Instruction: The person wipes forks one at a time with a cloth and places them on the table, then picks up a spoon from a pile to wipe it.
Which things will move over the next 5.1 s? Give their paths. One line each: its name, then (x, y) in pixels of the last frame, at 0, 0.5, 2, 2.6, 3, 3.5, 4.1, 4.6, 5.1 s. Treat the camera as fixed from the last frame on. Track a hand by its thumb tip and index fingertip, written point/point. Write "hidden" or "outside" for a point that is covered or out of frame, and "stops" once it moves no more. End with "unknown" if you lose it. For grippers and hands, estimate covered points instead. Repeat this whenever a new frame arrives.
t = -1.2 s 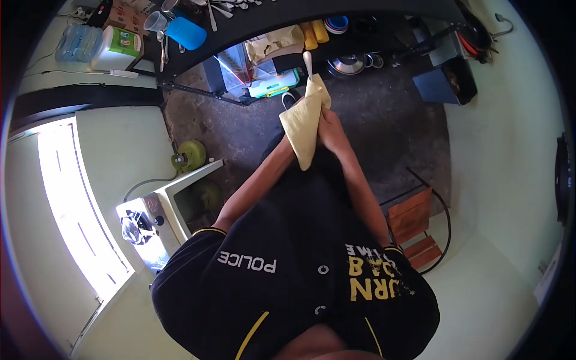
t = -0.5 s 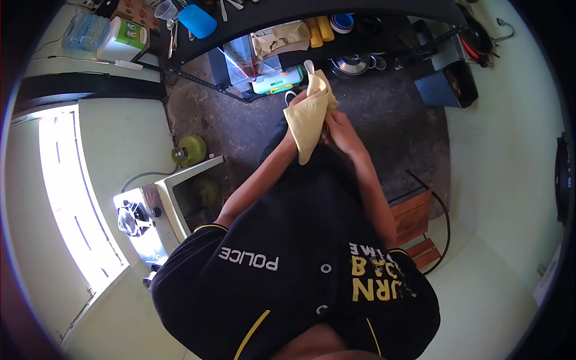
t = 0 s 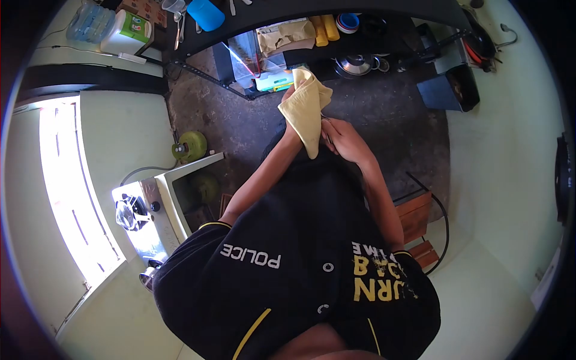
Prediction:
yellow cloth: (305, 108) (280, 99) (314, 149) (314, 154) (313, 127) (309, 110) (285, 92) (305, 113) (322, 127)
metal fork: (335, 95) (348, 100) hidden (371, 127) (403, 89) (329, 91) (335, 97) (319, 84) (348, 72)
left hand: (304, 85)/(310, 87) (280, 76)/(293, 66) (335, 149)/(341, 144) (334, 154)/(337, 145) (333, 111)/(343, 94) (326, 101)/(339, 88) (294, 78)/(294, 58) (324, 102)/(324, 85) (347, 118)/(351, 111)
right hand: (325, 120)/(328, 138) (350, 117)/(347, 139) (390, 84)/(391, 113) (410, 90)/(410, 116) (455, 105)/(445, 123) (340, 100)/(329, 105) (340, 101)/(332, 116) (317, 108)/(316, 101) (401, 71)/(381, 69)

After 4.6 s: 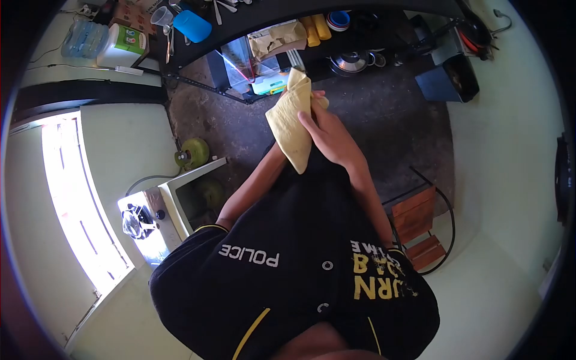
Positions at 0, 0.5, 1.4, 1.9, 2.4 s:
yellow cloth: (292, 119) (311, 131) (327, 85) (301, 6) outside
metal fork: (304, 88) (332, 74) (382, 53) (385, 0) outside
left hand: (311, 106)/(311, 89) (335, 120)/(340, 112) (354, 78)/(355, 72) outside/(328, 0) outside
right hand: (303, 113)/(303, 105) (387, 67)/(365, 67) (436, 27)/(421, 35) outside outside

